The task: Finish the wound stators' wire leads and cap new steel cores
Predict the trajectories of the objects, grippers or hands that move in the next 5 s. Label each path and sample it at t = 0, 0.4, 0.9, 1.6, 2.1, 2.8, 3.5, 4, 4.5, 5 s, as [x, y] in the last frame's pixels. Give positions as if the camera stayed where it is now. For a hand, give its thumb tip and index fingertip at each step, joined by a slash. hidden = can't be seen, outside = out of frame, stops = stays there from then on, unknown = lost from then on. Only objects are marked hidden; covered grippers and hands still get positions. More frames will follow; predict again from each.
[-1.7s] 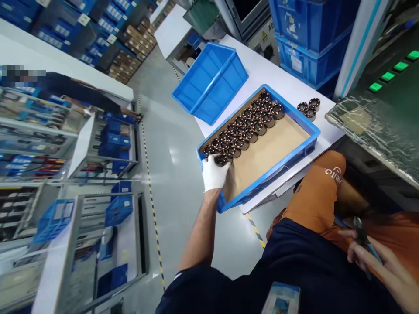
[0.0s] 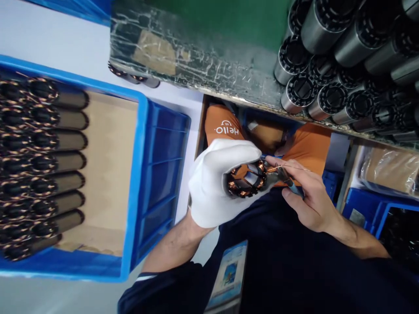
blue-handled wire cutters: [288, 179] [283, 177] [277, 158] [309, 187] [311, 192] [311, 187] [306, 184] [301, 171] [274, 178] [257, 187]
copper-wound stator: [246, 177] [246, 178] [267, 173] [272, 177] [276, 180] [285, 175] [288, 180] [290, 189] [114, 225] [35, 255]
left hand: [271, 184]/[259, 153] [269, 178]/[259, 154] [273, 189]/[273, 165] [289, 199]/[287, 180] [292, 199]/[289, 185] [290, 184]/[286, 174] [296, 193]/[290, 184] [286, 211]/[285, 181] [142, 226]/[134, 230] [65, 239]/[59, 238]
right hand: [279, 191]/[265, 161] [275, 183]/[262, 163] [266, 172]/[261, 166] [313, 191]/[283, 172] [315, 191]/[287, 175] [310, 185]/[286, 167] [305, 183]/[284, 167] [293, 200]/[283, 185] [276, 184]/[264, 186] [254, 201]/[255, 195]

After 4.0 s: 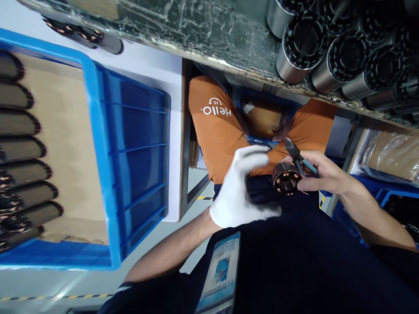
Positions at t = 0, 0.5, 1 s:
blue-handled wire cutters: [299, 158] [269, 165] [250, 175]
copper-wound stator: [286, 178] [93, 215] [22, 241]
left hand: [281, 203]/[281, 170] [116, 221]/[107, 226] [41, 232]/[36, 231]
right hand: [288, 191]/[278, 173] [270, 172]/[257, 174] [246, 190]/[249, 183]

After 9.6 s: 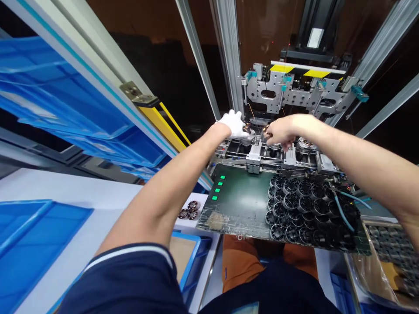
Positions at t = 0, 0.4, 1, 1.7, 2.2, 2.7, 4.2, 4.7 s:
copper-wound stator: hidden [235, 185] [240, 193] stops
copper-wound stator: [266, 133] [250, 192] stops
copper-wound stator: hidden [309, 144] [313, 141] [308, 145] [275, 173] [233, 208] stops
copper-wound stator: hidden [338, 148] [338, 148] [338, 143] [338, 138] [248, 206] hidden hidden
right hand: [267, 151]/[272, 149] [253, 155]/[243, 174] [344, 153]/[347, 152] unknown

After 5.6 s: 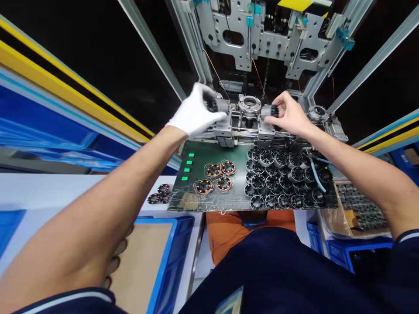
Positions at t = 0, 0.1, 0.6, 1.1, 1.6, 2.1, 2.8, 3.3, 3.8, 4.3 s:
steel core with black caps: [219, 106] [212, 98] [223, 114] [202, 78] [208, 89] [206, 89] [213, 99] stops
steel core with black caps: [270, 112] [274, 109] [272, 118] [254, 91] [251, 97] [251, 96] [247, 104] [251, 103] stops
left hand: [227, 117]/[214, 97] [226, 111]/[209, 88] [231, 125]/[222, 104] [216, 97]/[204, 74] [220, 87]/[207, 81] [213, 104]/[209, 85] [215, 96]/[209, 87] [231, 109]/[208, 86] [294, 182]/[294, 175] [294, 181]/[290, 179]
right hand: [265, 122]/[269, 106] [267, 117]/[269, 100] [265, 129]/[267, 112] [250, 103]/[251, 85] [246, 110]/[249, 94] [244, 113]/[244, 95] [246, 123]/[243, 98] [267, 131]/[264, 119] [312, 181]/[309, 176] [311, 181]/[309, 175]

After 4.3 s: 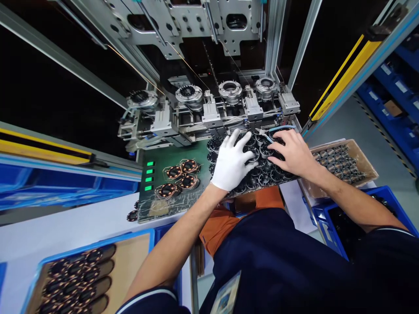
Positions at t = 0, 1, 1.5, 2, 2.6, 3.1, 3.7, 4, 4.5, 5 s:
steel core with black caps: [246, 153] [199, 103] [203, 102] [210, 106] [189, 130] [202, 139] [210, 115] [221, 62] [226, 81] [228, 82]
steel core with black caps: [278, 152] [256, 97] [256, 97] [245, 101] [235, 124] [238, 130] [247, 108] [268, 54] [268, 79] [263, 86]
left hand: [255, 161]/[251, 160] [213, 108]/[197, 93] [214, 100]/[198, 88] [213, 118]/[199, 87] [200, 157]/[175, 110] [220, 162]/[193, 122] [221, 130]/[207, 96] [232, 88]/[219, 52] [233, 99]/[227, 76] [234, 101]/[230, 75]
right hand: [270, 156]/[268, 150] [248, 106]/[252, 88] [250, 106]/[253, 88] [236, 113]/[244, 87] [229, 155]/[240, 107] [234, 146]/[244, 113] [242, 123]/[247, 91] [259, 76]/[259, 50] [265, 91]/[264, 75] [263, 106]/[256, 86]

